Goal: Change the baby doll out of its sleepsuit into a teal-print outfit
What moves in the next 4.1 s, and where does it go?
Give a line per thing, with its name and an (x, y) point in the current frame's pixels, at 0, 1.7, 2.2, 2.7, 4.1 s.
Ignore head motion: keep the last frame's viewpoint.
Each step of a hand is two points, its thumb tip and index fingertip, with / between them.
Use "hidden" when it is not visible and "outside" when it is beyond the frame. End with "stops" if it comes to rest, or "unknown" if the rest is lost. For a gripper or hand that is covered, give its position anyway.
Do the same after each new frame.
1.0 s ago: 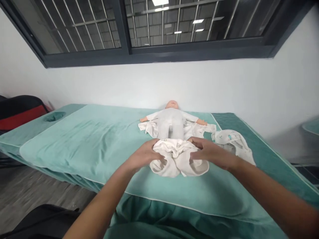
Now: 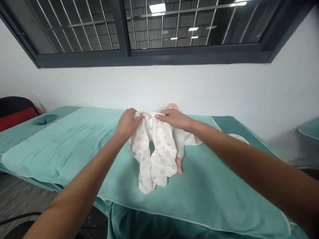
baby doll with white cloth body: (176, 129) hidden (131, 121) (126, 120) (135, 115)
white baby pants with pale animal print: (155, 146) (154, 162) (154, 162) (154, 162) (171, 138)
white baby top with pale print: (190, 139) (190, 139) (190, 139) (190, 139) (188, 130)

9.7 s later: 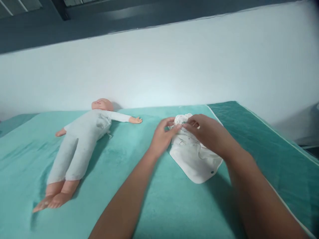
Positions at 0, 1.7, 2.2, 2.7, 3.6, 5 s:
teal-print baby top: (194, 153) (165, 148) (162, 148) (165, 144) (168, 145) (209, 180)
teal-print baby pants: hidden (247, 111) (181, 144) (206, 143) (254, 142) hidden
left hand: (180, 124)/(177, 118) (141, 121)/(144, 122) (145, 125)/(143, 124) (140, 125)/(138, 124) (148, 126)/(148, 128) (96, 163)/(111, 151)
right hand: (186, 123)/(188, 125) (270, 102)/(237, 102) (184, 148)/(182, 144) unknown

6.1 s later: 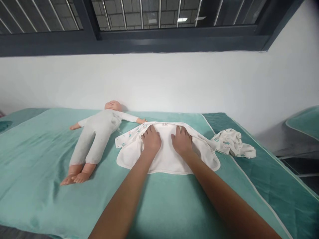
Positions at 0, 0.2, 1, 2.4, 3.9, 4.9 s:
teal-print baby top: (167, 149) (166, 146) (166, 145) (171, 145) stops
left hand: (157, 133)/(152, 127) (158, 130)/(153, 124) (159, 130)/(153, 127) (169, 155)/(169, 146) (168, 153)/(169, 147) (167, 151)/(169, 147)
right hand: (174, 135)/(178, 128) (173, 132)/(176, 125) (173, 132)/(177, 127) (211, 137)/(211, 131) (197, 133)/(197, 129) (184, 129)/(183, 123)

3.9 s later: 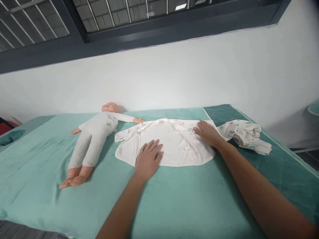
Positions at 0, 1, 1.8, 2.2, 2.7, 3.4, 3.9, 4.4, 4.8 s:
teal-print baby top: (168, 143) (167, 143) (160, 145) (162, 144) (170, 144) (168, 147) stops
left hand: (162, 153)/(164, 146) (161, 151)/(164, 146) (121, 151)/(120, 151) (124, 151)/(124, 152) (135, 152)/(136, 152) (154, 162)/(152, 162) (130, 139)/(125, 135) unknown
right hand: (196, 129)/(197, 125) (180, 127)/(180, 119) (176, 134)/(175, 126) (141, 129)/(147, 124) (147, 127)/(148, 124) (159, 128)/(159, 126) (160, 127)/(160, 126) (156, 126)/(157, 125) (158, 128)/(158, 126)

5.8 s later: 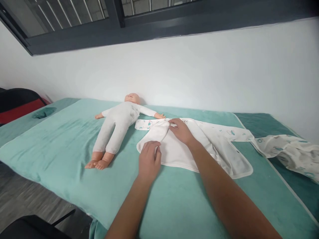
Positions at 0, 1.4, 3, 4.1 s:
baby doll with white cloth body: (122, 115) (118, 118) (187, 128) (204, 133)
teal-print baby top: (194, 146) (174, 147) (174, 147) (170, 147)
left hand: (156, 149)/(160, 146) (106, 123)/(108, 122) (170, 130)/(175, 134) (154, 125)/(155, 127)
right hand: (170, 126)/(168, 123) (141, 110)/(147, 105) (183, 105)/(186, 100) (164, 125)/(170, 124)

